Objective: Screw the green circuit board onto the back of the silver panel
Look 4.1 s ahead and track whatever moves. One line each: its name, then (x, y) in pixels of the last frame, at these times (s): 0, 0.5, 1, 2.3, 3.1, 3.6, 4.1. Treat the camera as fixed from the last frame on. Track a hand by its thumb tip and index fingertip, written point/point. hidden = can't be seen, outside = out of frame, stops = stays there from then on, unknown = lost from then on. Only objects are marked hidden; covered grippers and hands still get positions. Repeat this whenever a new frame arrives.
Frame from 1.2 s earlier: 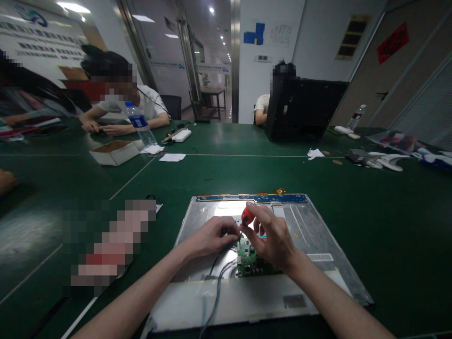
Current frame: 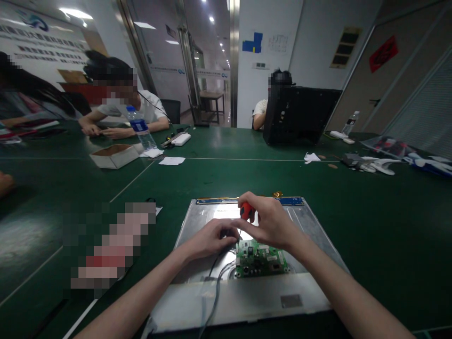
right hand: (235, 223)/(239, 213) (237, 211)/(245, 210) (243, 222)/(249, 219) (237, 216)/(248, 221) (244, 217)/(246, 212) (245, 217)/(242, 209) (240, 215)/(243, 212)

